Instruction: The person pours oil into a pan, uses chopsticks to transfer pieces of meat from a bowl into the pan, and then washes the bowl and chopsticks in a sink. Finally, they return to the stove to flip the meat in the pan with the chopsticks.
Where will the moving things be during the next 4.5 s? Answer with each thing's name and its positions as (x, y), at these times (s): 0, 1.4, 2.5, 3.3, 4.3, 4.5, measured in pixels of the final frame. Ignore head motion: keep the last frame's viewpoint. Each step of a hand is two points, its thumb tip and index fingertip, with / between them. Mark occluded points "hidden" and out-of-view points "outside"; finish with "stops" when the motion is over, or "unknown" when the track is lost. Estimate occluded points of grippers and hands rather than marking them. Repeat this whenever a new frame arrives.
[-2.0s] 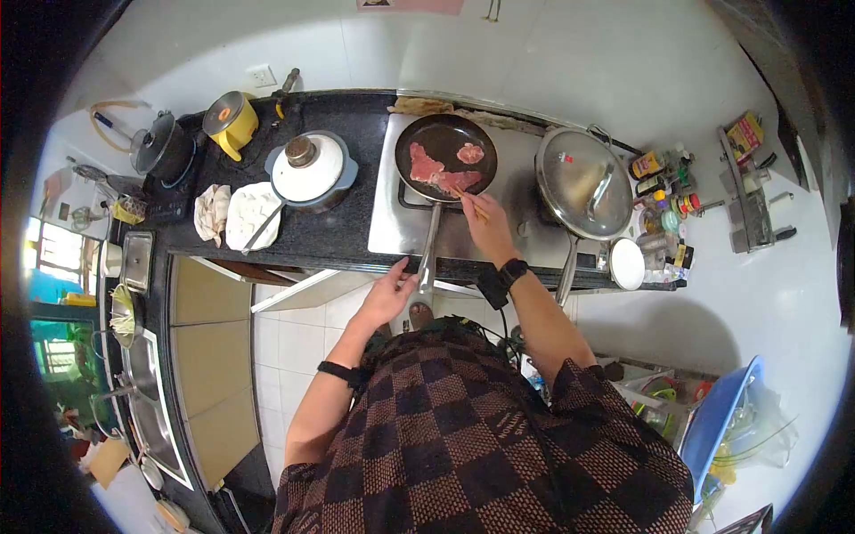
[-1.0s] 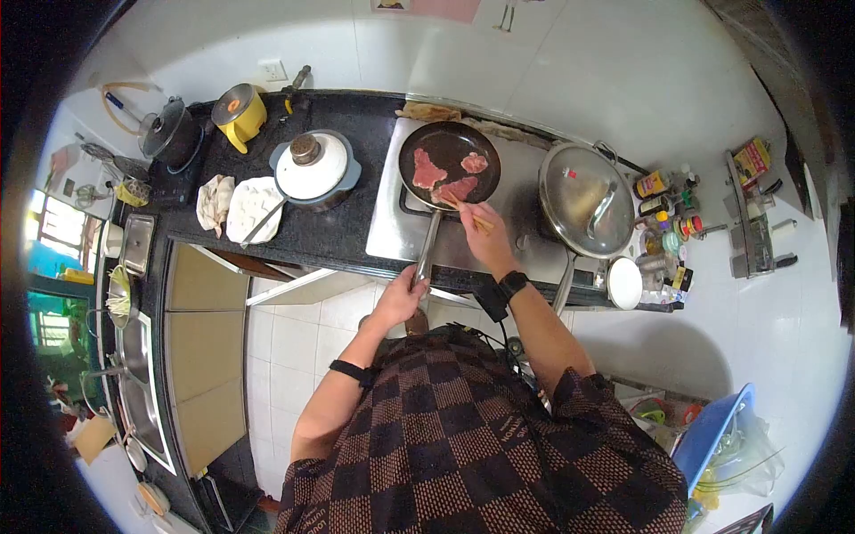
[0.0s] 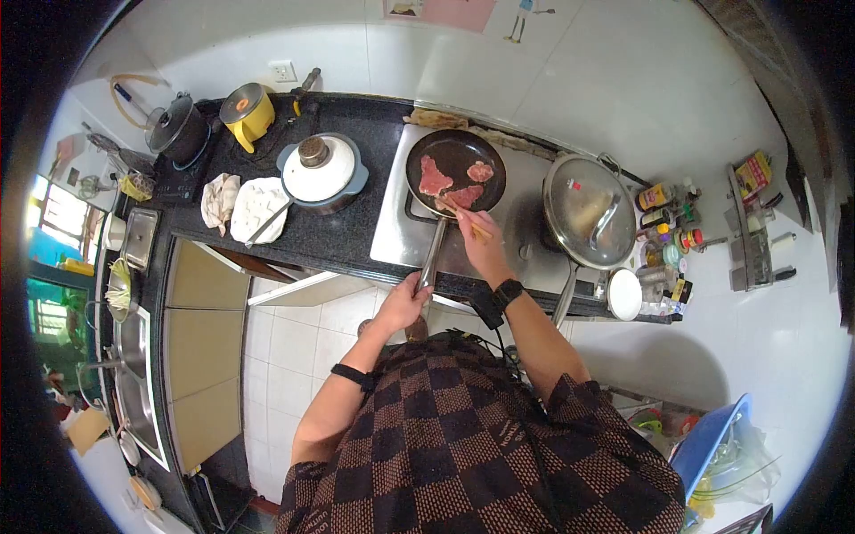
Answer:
pair of wooden chopsticks: (464, 222) (456, 223) (461, 224) (493, 196) (452, 217) (447, 216)
right hand: (462, 217)/(462, 210) (453, 225)/(453, 218) (463, 219)/(463, 218) (495, 191)/(492, 192) (447, 212)/(447, 205) (437, 213)/(441, 205)

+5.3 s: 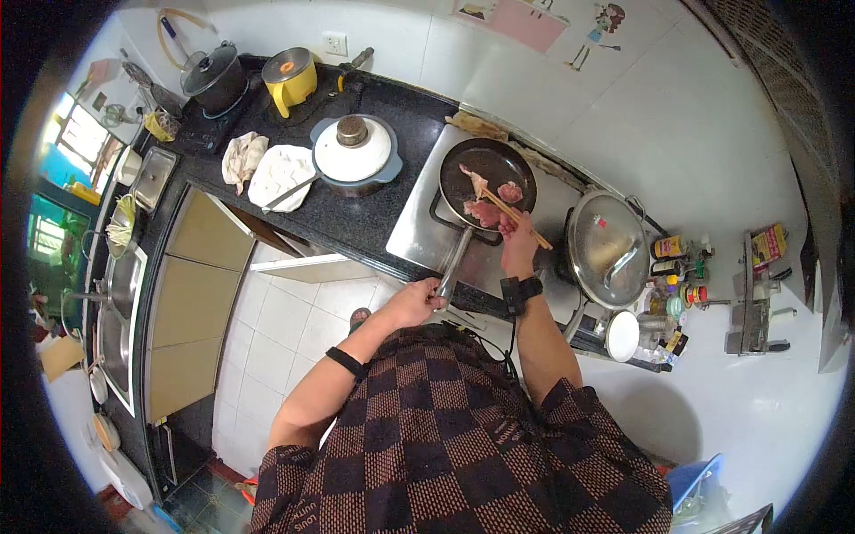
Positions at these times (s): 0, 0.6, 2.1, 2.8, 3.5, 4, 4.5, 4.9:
pair of wooden chopsticks: (514, 218) (516, 217) (497, 210) (510, 230) (528, 219) (486, 213) (499, 222) (501, 235)
left hand: (446, 300)/(443, 290) (446, 300)/(443, 290) (444, 301)/(443, 292) (406, 293)/(405, 279) (296, 309)/(299, 305) (301, 298)/(305, 295) (296, 284)/(301, 283) (309, 259)/(314, 258)
right hand: (528, 212)/(513, 207) (529, 211)/(515, 207) (490, 201)/(485, 202) (510, 223)/(508, 225) (526, 211)/(525, 209) (485, 205)/(484, 199) (504, 219)/(503, 224) (502, 229)/(501, 228)

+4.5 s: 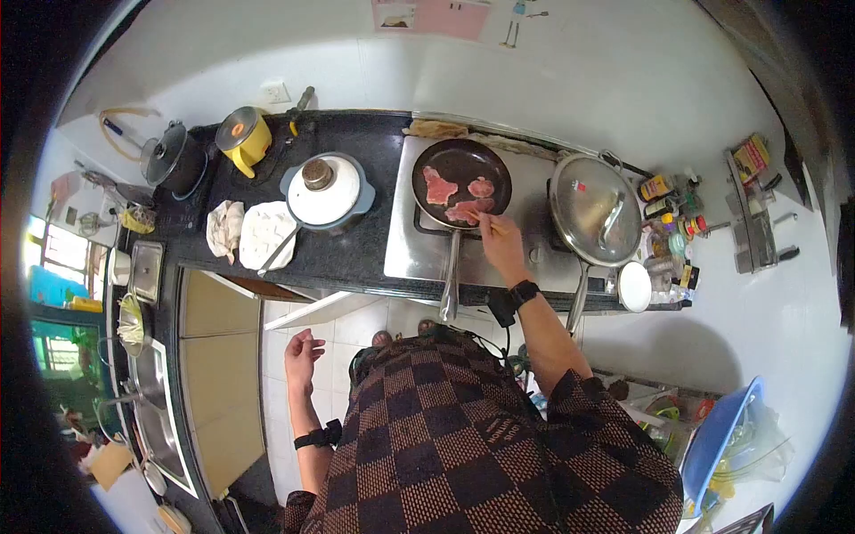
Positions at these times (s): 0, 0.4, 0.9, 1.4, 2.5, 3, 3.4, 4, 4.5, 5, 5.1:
pair of wooden chopsticks: (481, 219) (487, 231) (496, 235) (497, 229) (510, 213) (511, 215) (511, 217) (488, 232) (489, 234) (470, 225) (469, 223)
left hand: (311, 334)/(315, 331) (316, 308)/(320, 304) (345, 308)/(347, 300) (427, 307)/(425, 295) (370, 348)/(373, 349) (375, 345)/(378, 344) (376, 344)/(377, 343) (371, 345)/(373, 346) (368, 354)/(369, 353) (394, 377)/(386, 372) (388, 379)/(380, 374)
right hand: (485, 216)/(485, 220) (485, 226)/(485, 225) (499, 233)/(501, 235) (497, 222)/(496, 223) (510, 209)/(509, 205) (515, 211)/(512, 207) (514, 214)/(512, 208) (489, 231)/(488, 224) (489, 233)/(487, 227) (475, 223)/(471, 216) (469, 218)/(466, 211)

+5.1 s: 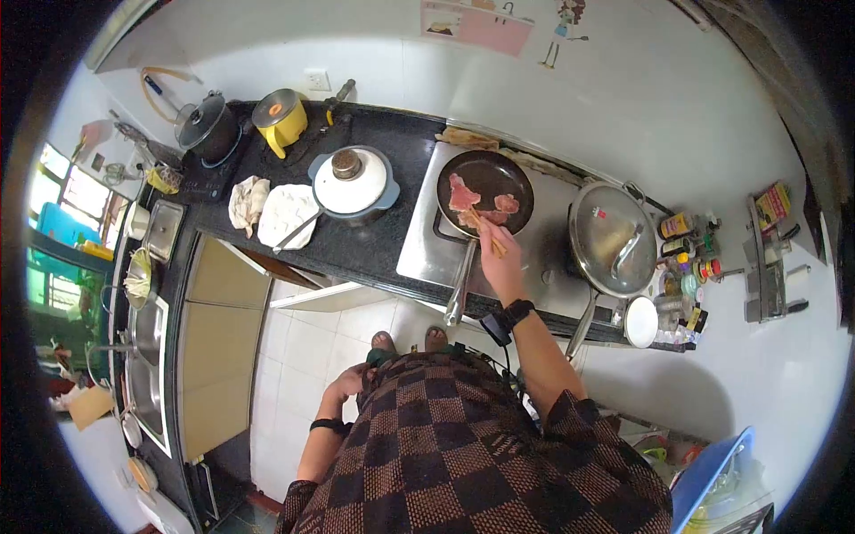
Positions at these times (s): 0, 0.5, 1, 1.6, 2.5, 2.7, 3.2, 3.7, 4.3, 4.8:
black frying pan with steel handle: (485, 195) (485, 195) (485, 195) (485, 195) (485, 195) (485, 196) (487, 189) (484, 189) (479, 172) (476, 176)
pair of wooden chopsticks: (486, 232) (474, 230) (494, 249) (503, 250) (510, 259) (521, 266) (537, 261) (531, 259) (535, 255) (540, 259)
left hand: (383, 374)/(376, 369) (353, 371)/(353, 365) (353, 372)/(354, 370) (381, 378)/(381, 378) (453, 304)/(443, 296) (478, 291)/(469, 285) (477, 275)/(468, 273) (470, 280)/(463, 276) (462, 279)/(458, 276) (451, 281)/(443, 280)
right hand: (487, 228)/(485, 221) (473, 229)/(474, 221) (493, 248)/(495, 244) (502, 247)/(503, 240) (515, 265)/(512, 255) (526, 277)/(522, 266) (545, 277)/(541, 265) (539, 273)/(535, 260) (544, 273)/(542, 259) (546, 272)/(544, 260)

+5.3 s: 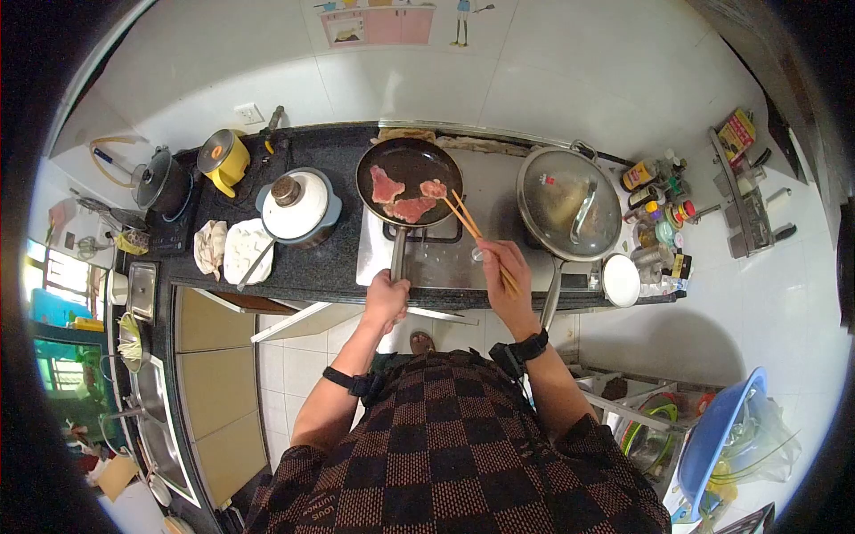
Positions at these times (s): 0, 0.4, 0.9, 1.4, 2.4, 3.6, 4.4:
pair of wooden chopsticks: (481, 240) (483, 238) (485, 238) (482, 242) (448, 234) stops
left hand: (408, 283)/(404, 284) (416, 287)/(411, 286) (418, 286)/(413, 285) (417, 287)/(414, 285) (362, 317)/(366, 324) (407, 309)/(412, 310) (406, 312)/(403, 307)
right hand: (490, 254)/(485, 243) (497, 253)/(491, 243) (496, 256)/(492, 243) (493, 251)/(489, 240) (446, 236)/(448, 226) stops

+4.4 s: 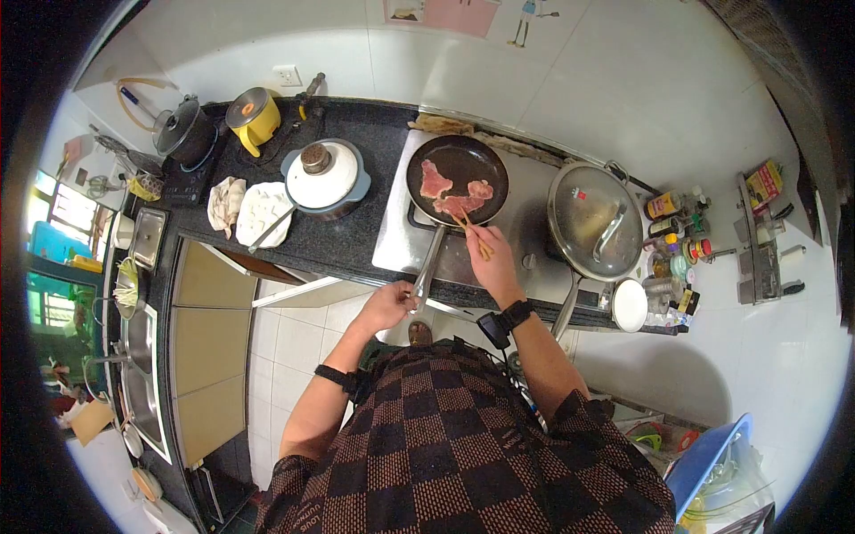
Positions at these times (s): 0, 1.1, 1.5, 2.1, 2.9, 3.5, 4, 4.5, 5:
pair of wooden chopsticks: (472, 234) (457, 234) (456, 232) (452, 235) (488, 231) (464, 228) (447, 233) (491, 225) (508, 229)
right hand: (472, 234)/(474, 226) (458, 236)/(461, 227) (456, 234)/(457, 225) (450, 236)/(453, 227) (503, 229)/(490, 226) (468, 228)/(467, 222) (446, 235)/(448, 226) (505, 222)/(492, 217) (526, 228)/(510, 224)

